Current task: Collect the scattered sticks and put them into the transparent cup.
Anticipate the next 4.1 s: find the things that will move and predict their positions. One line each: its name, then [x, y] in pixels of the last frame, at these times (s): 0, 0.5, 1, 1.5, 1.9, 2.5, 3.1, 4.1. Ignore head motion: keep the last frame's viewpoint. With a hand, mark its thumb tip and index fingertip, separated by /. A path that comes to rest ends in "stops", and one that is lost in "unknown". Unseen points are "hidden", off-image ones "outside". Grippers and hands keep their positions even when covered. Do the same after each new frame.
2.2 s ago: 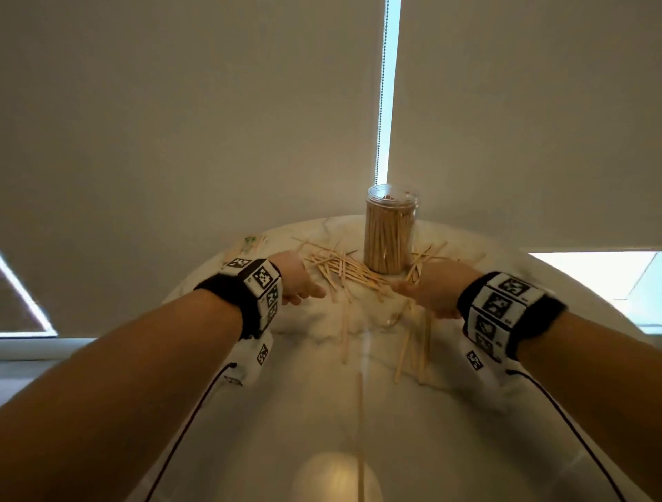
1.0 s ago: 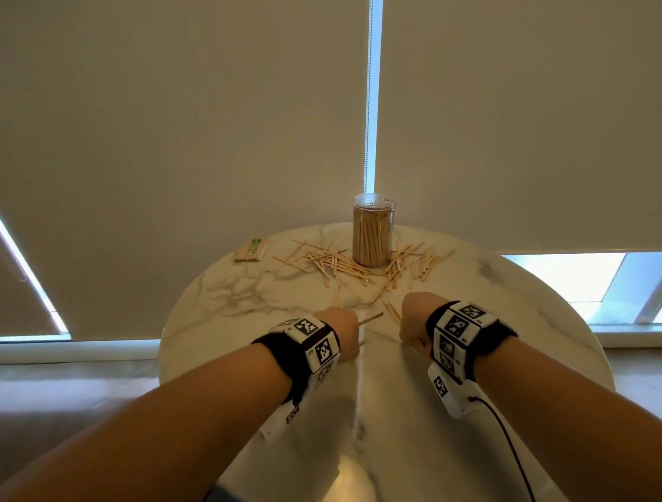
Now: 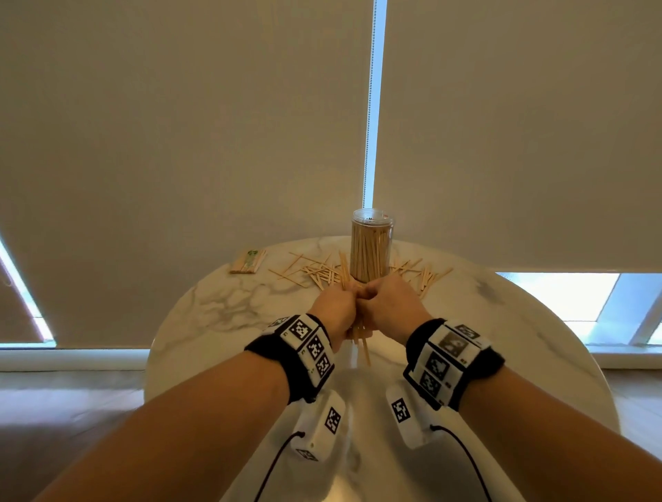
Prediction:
bundle of wooden sticks: [354, 305] [347, 306] [341, 307] [337, 307] [346, 301] [381, 272] [328, 240] [315, 242]
left hand: [354, 285]/[371, 296] [349, 307]/[327, 297] [338, 294]/[329, 303] [337, 278]/[344, 278] [356, 284]/[359, 288] [397, 241]/[389, 268] [332, 229]/[338, 236] [335, 221]/[335, 242]
right hand: [354, 300]/[353, 312] [418, 274]/[421, 284] [388, 280]/[402, 273] [388, 295]/[396, 283] [404, 300]/[410, 303] [384, 277]/[382, 279] [351, 279]/[360, 264] [373, 265]/[365, 274]

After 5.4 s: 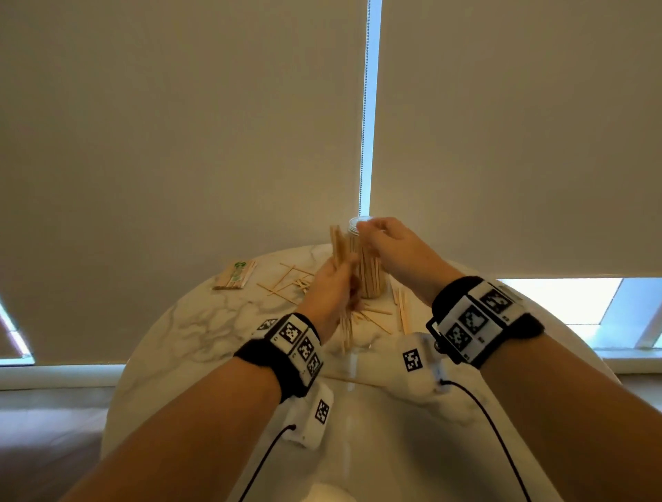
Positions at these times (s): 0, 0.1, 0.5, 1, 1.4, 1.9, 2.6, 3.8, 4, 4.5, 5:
bundle of wooden sticks: [343, 282] [328, 271] [338, 251] [351, 263] [377, 264] [376, 247] [369, 253] [381, 214] [379, 219] [376, 234] hidden
left hand: [356, 254]/[363, 267] [333, 248]/[339, 251] [343, 237]/[363, 244] [318, 220]/[347, 227] [383, 223]/[377, 253] [365, 211]/[372, 237] [354, 209]/[364, 243] [397, 242]/[345, 215] [391, 246]/[352, 221] stops
right hand: [359, 219]/[357, 227] [345, 264]/[356, 261] [337, 264]/[339, 282] [358, 285]/[363, 294] [376, 281]/[391, 285] [362, 255]/[398, 267] [376, 237]/[380, 261] [383, 184]/[392, 193] [369, 197]/[384, 198] [367, 219]/[379, 220] [370, 228]/[376, 225]

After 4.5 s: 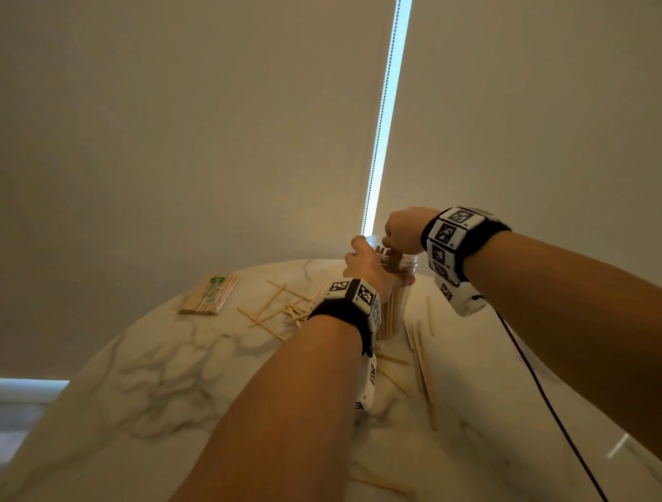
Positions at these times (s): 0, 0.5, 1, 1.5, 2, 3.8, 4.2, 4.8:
bundle of wooden sticks: [298, 313] [298, 313] [298, 313] [298, 313] [298, 313] [340, 392] [391, 389] [344, 326]
left hand: [415, 277]/[362, 240] [414, 276]/[363, 241] [412, 277]/[364, 241] [416, 282]/[352, 239] [308, 300]/[287, 282] [301, 380]/[298, 379] [315, 366]/[306, 376] [365, 303]/[379, 321]
right hand: [385, 240]/[399, 242] [387, 251]/[393, 247] [381, 245]/[393, 244] [408, 219]/[405, 225] [405, 314]/[423, 320] unknown

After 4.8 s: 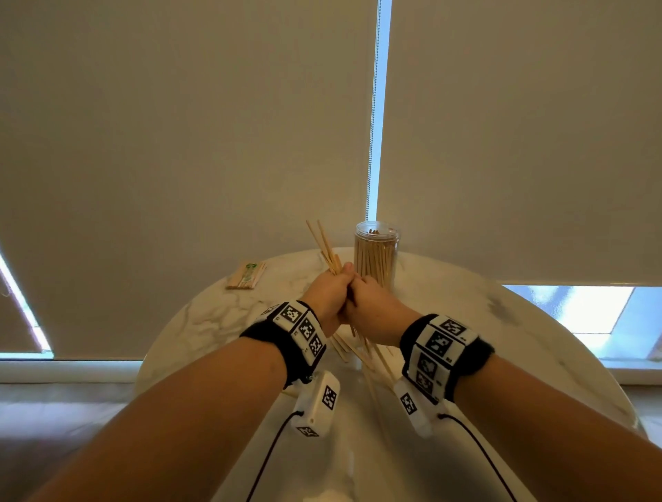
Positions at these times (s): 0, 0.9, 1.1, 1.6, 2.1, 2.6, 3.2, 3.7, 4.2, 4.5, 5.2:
bundle of wooden sticks: [341, 285] [313, 268] [296, 253] [333, 271] [304, 277] [358, 290] [345, 295] [345, 261] [367, 257] [375, 277] [383, 269]
left hand: [350, 262]/[362, 276] [312, 236]/[321, 247] [287, 223]/[298, 234] [354, 248]/[353, 270] [310, 246]/[324, 271] [373, 272]/[372, 295] [347, 268]/[352, 275] [349, 247]/[362, 254] [340, 200]/[337, 209] [366, 233]/[378, 240] [382, 229]/[376, 266]
right hand: [344, 296]/[341, 277] [339, 314]/[343, 328] [352, 321]/[356, 333] [347, 306]/[350, 323] [357, 290]/[363, 302] [359, 216]/[374, 211] [352, 248]/[367, 254] [347, 286]/[354, 300] [382, 275]/[390, 291] [372, 281]/[386, 284] [389, 242]/[398, 280]

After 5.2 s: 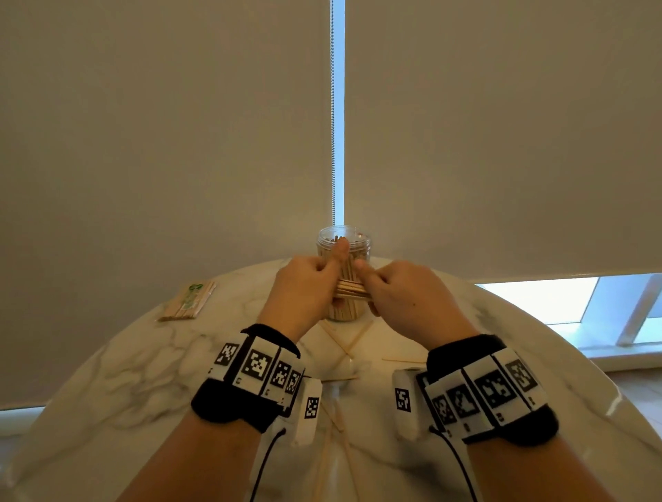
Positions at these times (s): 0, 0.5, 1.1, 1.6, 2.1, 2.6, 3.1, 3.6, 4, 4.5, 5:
bundle of wooden sticks: [352, 289] [360, 279] [392, 222] [356, 225] [356, 233] [347, 245] hidden hidden hidden hidden hidden
small bunch of wooden sticks: [336, 398] [336, 398] [336, 398] [336, 398] [336, 398] [336, 398] [336, 398] [336, 398] [336, 398] [336, 398] [306, 400]
left hand: [347, 239]/[343, 287] [351, 241]/[355, 277] [363, 272]/[294, 230] [370, 257]/[325, 233] [369, 259]/[323, 233] [365, 259]/[322, 232] [367, 260]/[322, 231] [368, 258]/[320, 235] [298, 317]/[291, 314] [280, 391]/[315, 356] [288, 405]/[276, 390]
right hand: [356, 255]/[372, 304] [382, 240]/[388, 285] [422, 194]/[427, 234] [338, 194]/[357, 202] [340, 220]/[360, 213] [340, 230]/[346, 230] [338, 231]/[344, 233] [333, 218]/[340, 226] [400, 306]/[402, 314] [423, 451]/[443, 410] [379, 440]/[403, 453]

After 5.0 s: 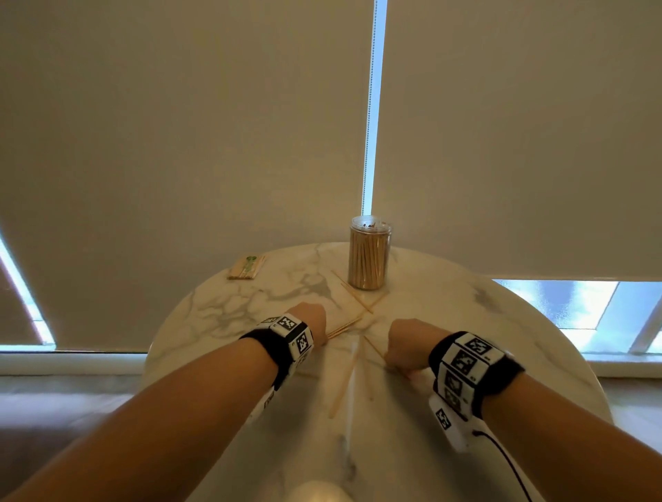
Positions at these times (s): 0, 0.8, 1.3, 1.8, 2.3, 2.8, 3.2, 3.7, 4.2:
small bunch of wooden sticks: [339, 330] [327, 349] [318, 364] [318, 337] [342, 323] [350, 314] [359, 318] [325, 304] [319, 305]
left hand: [325, 336]/[317, 327] [303, 343]/[299, 342] [314, 379]/[298, 375] [318, 337]/[314, 347] [341, 299]/[350, 313] [365, 290]/[369, 319] [379, 297]/[379, 317] [333, 288]/[341, 288] [339, 289]/[336, 300]
right hand: [388, 356]/[404, 361] [379, 372]/[391, 370] [388, 377]/[393, 369] [389, 349]/[389, 360] [345, 307]/[347, 312] [365, 259]/[359, 254] [365, 274]/[374, 230] [361, 274]/[361, 287] [354, 320]/[359, 329]

